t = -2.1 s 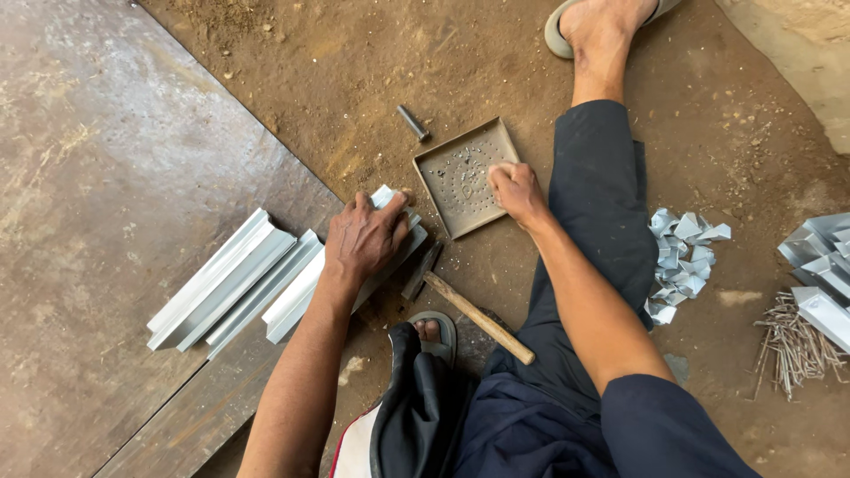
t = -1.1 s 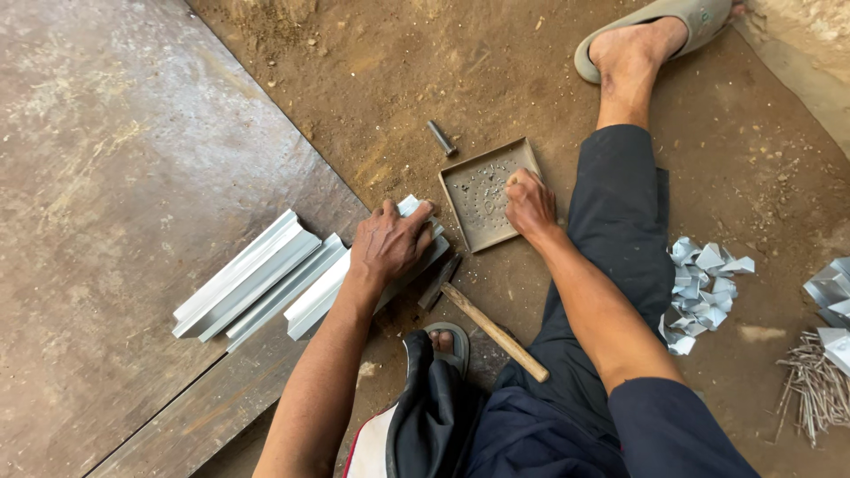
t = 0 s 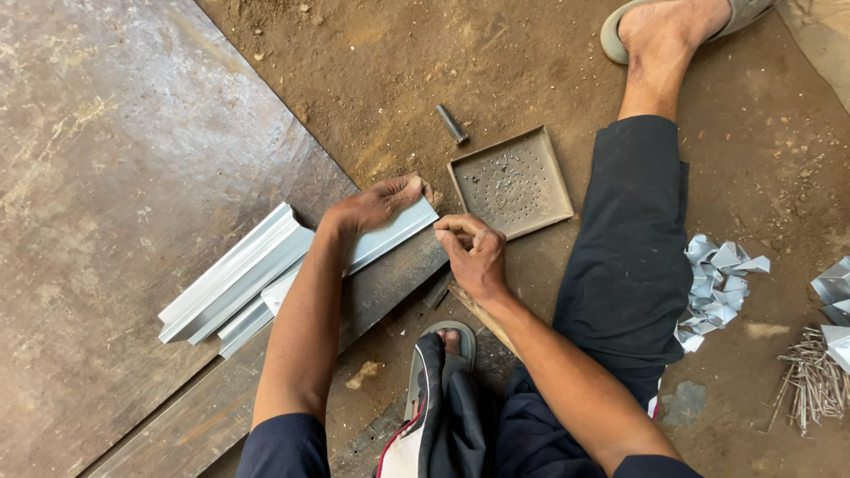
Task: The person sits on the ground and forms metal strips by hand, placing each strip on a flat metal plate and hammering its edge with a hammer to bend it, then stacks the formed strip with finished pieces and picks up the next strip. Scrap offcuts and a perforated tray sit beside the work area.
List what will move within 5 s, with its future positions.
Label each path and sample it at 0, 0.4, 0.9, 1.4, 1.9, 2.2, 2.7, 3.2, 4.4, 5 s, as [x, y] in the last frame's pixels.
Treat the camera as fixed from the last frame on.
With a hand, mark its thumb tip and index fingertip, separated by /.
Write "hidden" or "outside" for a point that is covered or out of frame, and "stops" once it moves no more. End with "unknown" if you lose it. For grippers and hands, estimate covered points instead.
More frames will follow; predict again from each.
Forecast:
wooden-handled hammer: [471, 305] [471, 305] [471, 305] [494, 321] [471, 247] [474, 241] [512, 260] [463, 243] [528, 238] [534, 253]
folded metal channel strip: [356, 248] [347, 247] [353, 251] [355, 254] [356, 249] [356, 247] [355, 251] [355, 250] [407, 301] [410, 302]
left hand: [422, 184]/[430, 192] [405, 166]/[415, 182] [422, 185]/[430, 188] [416, 180]/[428, 191] [419, 178]/[428, 183] [418, 177]/[428, 182] [415, 172]/[426, 183] [414, 165]/[427, 172] [446, 269]/[457, 239] [451, 268]/[461, 242]
right hand: [442, 232]/[439, 227] [423, 209]/[424, 202] [439, 219]/[438, 206] [493, 339]/[503, 344] [482, 288]/[485, 297] [481, 284]/[489, 301] [484, 300]/[482, 305] [489, 294]/[492, 302] [536, 259]/[546, 284] [535, 275]/[553, 293]

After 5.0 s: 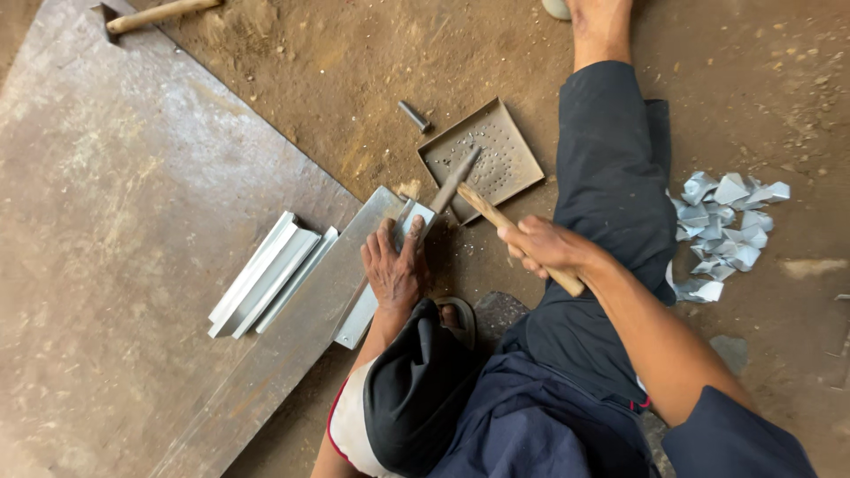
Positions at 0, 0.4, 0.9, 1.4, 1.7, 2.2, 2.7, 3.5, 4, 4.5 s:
wooden-handled hammer: [491, 215] [486, 287] [490, 290] [490, 290] [490, 290] [490, 290] [490, 290] [490, 290] [498, 280] [464, 247]
folded metal channel strip: [381, 276] [381, 278] [379, 274] [377, 279] [375, 279] [386, 288] [374, 282] [395, 261] stops
left hand: [418, 242]/[418, 216] [420, 243]/[419, 217] [415, 245]/[416, 216] [413, 247]/[413, 217] [414, 249]/[413, 220] [427, 269]/[435, 240] [418, 252]/[413, 221] [428, 245]/[415, 199] stops
right hand: [500, 236]/[521, 252] [482, 266]/[499, 274] [495, 151]/[487, 147] [453, 198]/[452, 195] [439, 207]/[437, 203] [426, 221]/[420, 216] [424, 218]/[422, 204] [420, 216]/[420, 190] [507, 303]/[521, 309] [482, 273]/[489, 277]

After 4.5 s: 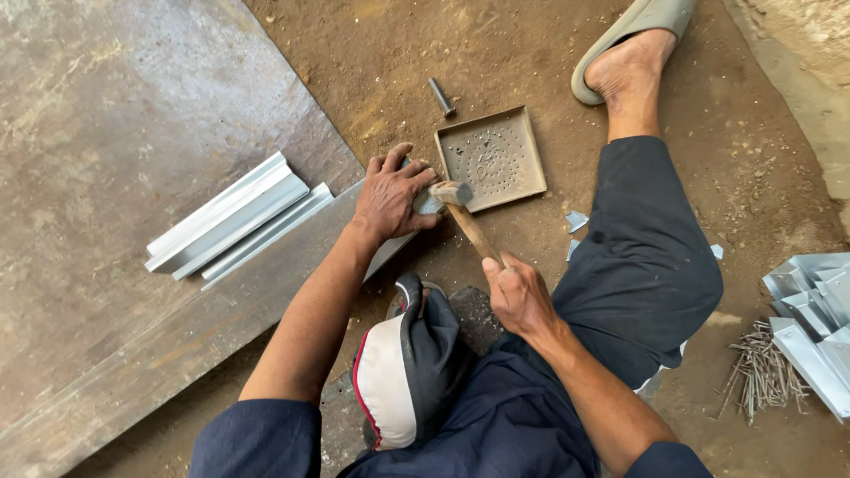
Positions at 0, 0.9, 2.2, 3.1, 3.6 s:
wooden-handled hammer: [475, 236] [512, 249] [515, 250] [432, 219] [459, 278]
folded metal channel strip: [396, 228] [398, 232] [370, 254] [328, 242] [323, 244]
left hand: [431, 223]/[432, 180] [435, 223]/[427, 171] [406, 236]/[422, 202] [344, 193]/[340, 194] [349, 201]/[343, 186]
right hand: [489, 264]/[490, 270] [515, 285]/[504, 295] [506, 276]/[518, 303] [445, 251]/[457, 267] [451, 296]/[471, 303]

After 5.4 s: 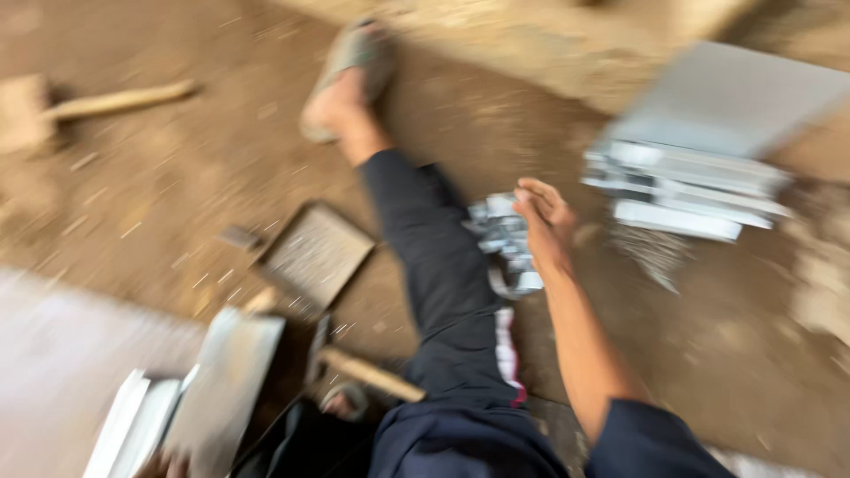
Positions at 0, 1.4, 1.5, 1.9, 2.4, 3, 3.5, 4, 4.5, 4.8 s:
folded metal channel strip: hidden outside outside [180, 477] outside outside stops
small folded metal bracket: hidden hidden hidden hidden [475, 255] [306, 368] [285, 377] [298, 375] [299, 352] [299, 357]
right hand: [521, 199]/[524, 188] [479, 214]/[477, 218] [491, 209]/[490, 206] [426, 275]/[422, 268] [469, 257]/[464, 251] [310, 352]/[306, 347] [293, 392]/[278, 361] [299, 387]/[280, 364] [305, 362]/[287, 338] [304, 363]/[286, 343]

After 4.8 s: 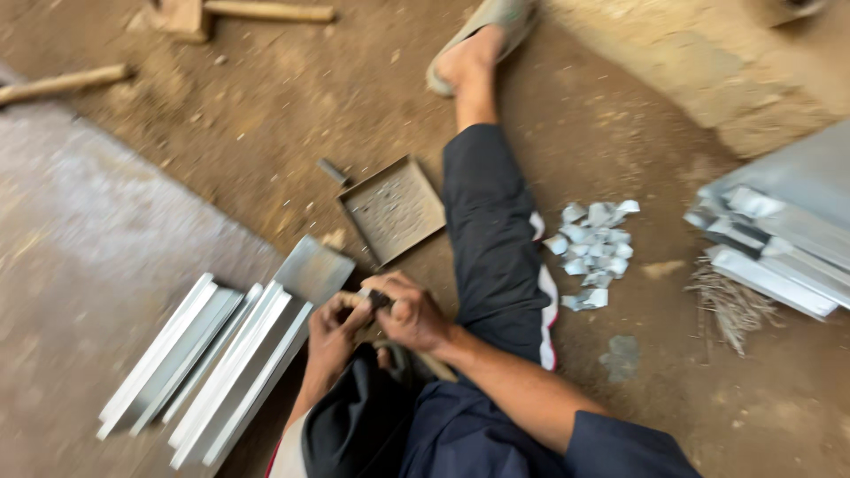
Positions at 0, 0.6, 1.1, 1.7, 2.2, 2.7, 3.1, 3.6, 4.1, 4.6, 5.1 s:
wooden-handled hammer: [433, 364] [433, 364] [433, 364] [433, 364] [433, 364] [433, 364] [433, 364] [433, 364] [433, 364] [433, 364] [314, 294]
folded metal channel strip: [239, 374] [277, 328] [271, 314] [273, 315] [272, 291] [274, 294] [275, 295] [275, 293] [264, 286] [268, 292] [269, 298]
small folded metal bracket: [373, 299] [358, 251] [327, 250] hidden hidden hidden hidden hidden hidden hidden hidden
left hand: [369, 302]/[369, 305] [300, 319]/[277, 300] [310, 298]/[285, 278] [311, 293]/[289, 274] [336, 269]/[313, 222] [342, 246]/[340, 227] [341, 244]/[337, 232] [315, 225]/[316, 221] [291, 217]/[310, 230] [301, 224]/[323, 233] [303, 225]/[326, 232]
right hand: [378, 305]/[368, 281] [365, 266]/[353, 247] [336, 258]/[321, 248] [332, 266]/[320, 245] [394, 253]/[394, 242] [404, 217]/[403, 215] [374, 196]/[375, 201] [380, 214]/[377, 213] [325, 250]/[323, 247] [377, 308]/[389, 299] [399, 325]/[407, 337]

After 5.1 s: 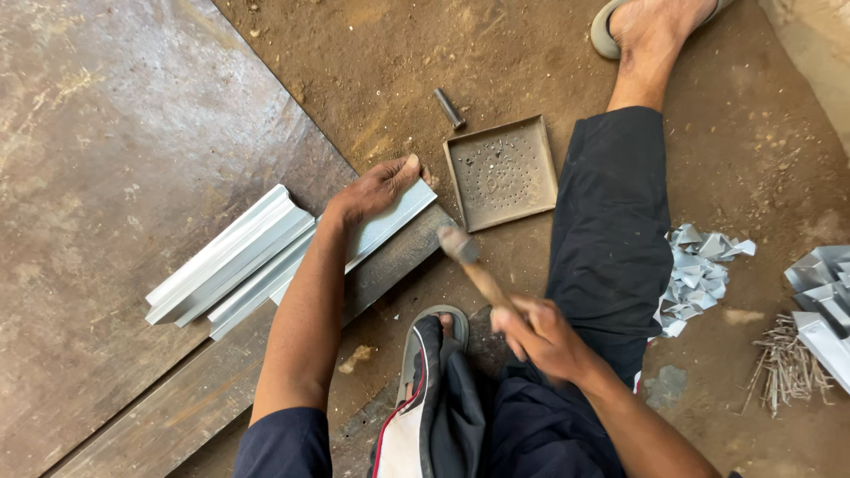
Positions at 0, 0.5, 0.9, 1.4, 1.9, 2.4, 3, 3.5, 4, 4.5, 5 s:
wooden-handled hammer: [489, 288] [476, 241] [488, 240] [523, 193] [524, 211] [551, 254] [525, 253] [505, 309] stops
folded metal channel strip: [361, 239] [360, 239] [360, 237] [359, 236] [360, 234] [386, 290] [392, 281] [391, 280] [388, 279] [386, 284] [401, 290]
left hand: [416, 165]/[426, 176] [417, 161]/[422, 173] [417, 156]/[424, 168] [416, 154]/[423, 169] [412, 159]/[418, 160] [432, 257]/[453, 222] [433, 254]/[451, 227] [428, 257]/[450, 227] [428, 258]/[450, 224] [434, 260]/[450, 227] [444, 273]/[467, 242]
right hand: [502, 313]/[503, 327] [486, 265]/[490, 269] [509, 266]/[492, 301] [521, 252]/[516, 265] [528, 246]/[518, 277] [537, 278]/[546, 306] [527, 261]/[541, 292] [495, 254]/[503, 257] [502, 160]/[495, 165] [508, 217]/[502, 215] [469, 219]/[465, 214]

